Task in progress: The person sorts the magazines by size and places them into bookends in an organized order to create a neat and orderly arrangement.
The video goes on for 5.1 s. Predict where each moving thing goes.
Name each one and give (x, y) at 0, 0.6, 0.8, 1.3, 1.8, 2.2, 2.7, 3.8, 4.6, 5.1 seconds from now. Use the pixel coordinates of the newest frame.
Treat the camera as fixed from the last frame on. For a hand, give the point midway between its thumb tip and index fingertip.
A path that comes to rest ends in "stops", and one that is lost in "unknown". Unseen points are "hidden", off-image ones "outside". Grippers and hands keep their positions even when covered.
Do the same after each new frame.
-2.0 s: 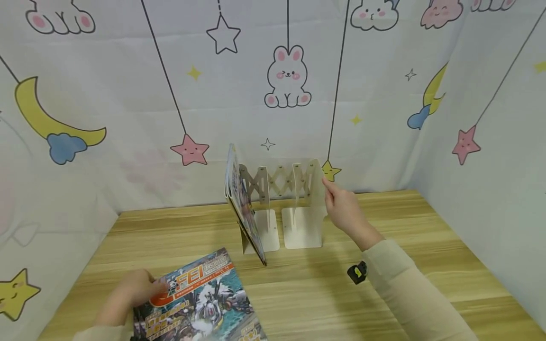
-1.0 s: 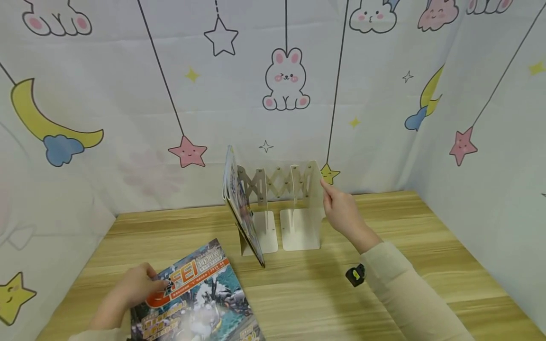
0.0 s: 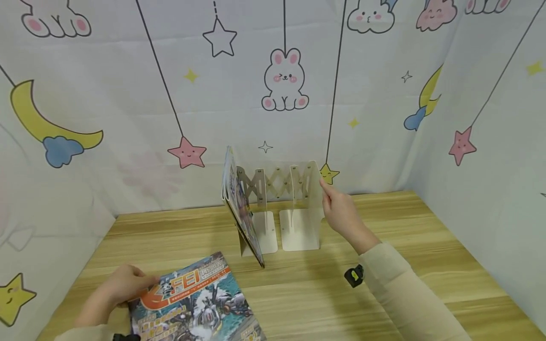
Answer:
left hand: (155, 281) (152, 270) (153, 271) (154, 271) (150, 269) (151, 266) (153, 263) (148, 266) (148, 269) (146, 271)

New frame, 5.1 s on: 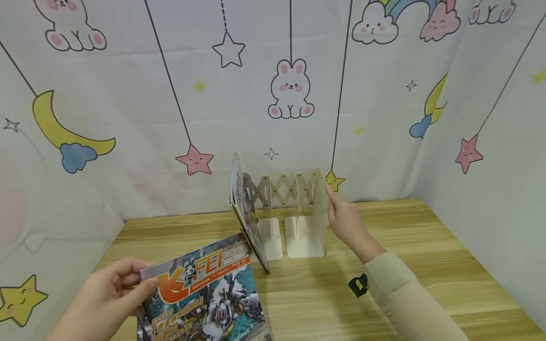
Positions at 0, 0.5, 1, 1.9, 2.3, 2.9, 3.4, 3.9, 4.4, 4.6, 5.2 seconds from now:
colorful anime magazine with orange title: (207, 314) (206, 314) (199, 313) (192, 316) (197, 315) (212, 308) (227, 299) (238, 289) (245, 284) (249, 282) (259, 275)
left hand: (155, 276) (154, 277) (144, 277) (132, 281) (129, 283) (148, 275) (168, 266) (186, 255) (195, 252) (200, 250) (215, 243)

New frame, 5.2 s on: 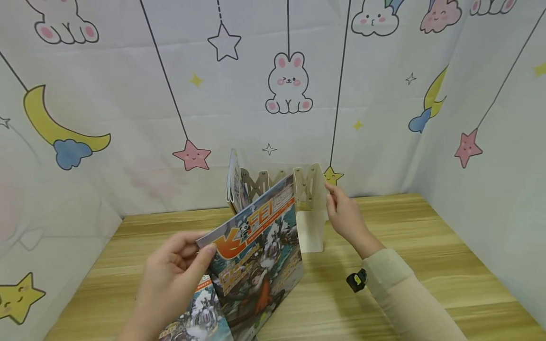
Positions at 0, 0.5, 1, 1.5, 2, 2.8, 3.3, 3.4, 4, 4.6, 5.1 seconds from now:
colorful anime magazine with orange title: (257, 271) (262, 265) (268, 260) (273, 255) (277, 248) (282, 239) (285, 233) (286, 232) (291, 226) (295, 221) (297, 217)
left hand: (212, 239) (219, 237) (227, 237) (233, 234) (240, 230) (252, 222) (255, 220) (256, 219) (261, 216) (265, 211) (271, 207)

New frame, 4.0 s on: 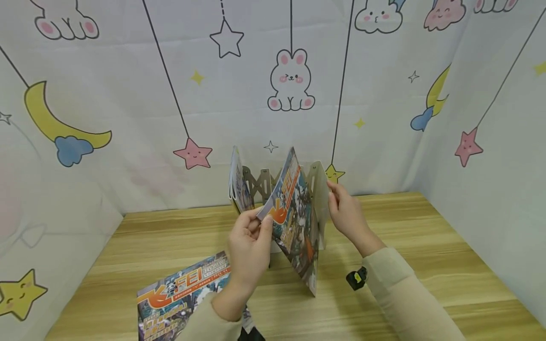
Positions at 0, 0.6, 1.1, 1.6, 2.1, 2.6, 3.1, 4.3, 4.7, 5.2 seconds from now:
colorful anime magazine with orange title: (293, 224) (297, 219) (300, 214) (301, 212) (301, 210) stops
colorful anime magazine with orange title: (186, 301) (186, 301) (186, 301) (186, 301) (186, 301) (186, 301) (186, 301) (186, 301) (186, 301) (207, 315)
left hand: (265, 213) (269, 208) (274, 204) (277, 201) (278, 199) (279, 197) (277, 201) (242, 262) (217, 262) (184, 276)

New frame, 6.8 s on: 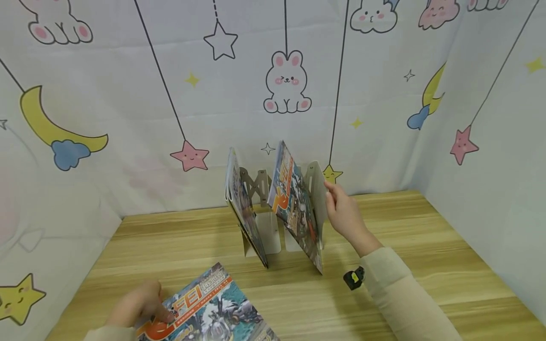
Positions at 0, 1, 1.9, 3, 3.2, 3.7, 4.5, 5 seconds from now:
colorful anime magazine with orange title: hidden (211, 320) (218, 320) (217, 328) (226, 330) (252, 317) hidden (273, 238)

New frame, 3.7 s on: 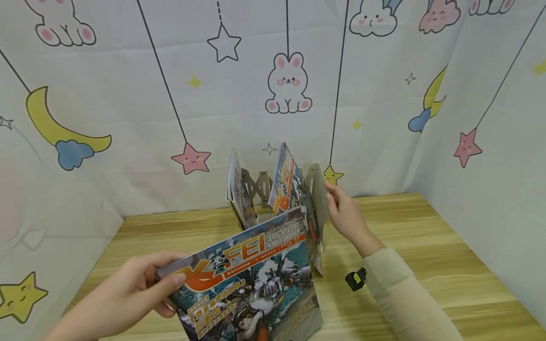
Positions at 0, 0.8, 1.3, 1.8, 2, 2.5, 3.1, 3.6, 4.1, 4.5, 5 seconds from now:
colorful anime magazine with orange title: (250, 298) (260, 242) (259, 219) (274, 198) (278, 196) (282, 194) (294, 195) (302, 198) (304, 202) stops
left hand: (189, 267) (196, 223) (210, 202) (235, 187) (243, 185) (250, 185) (269, 182) (278, 185) (281, 187) (283, 187) (290, 187)

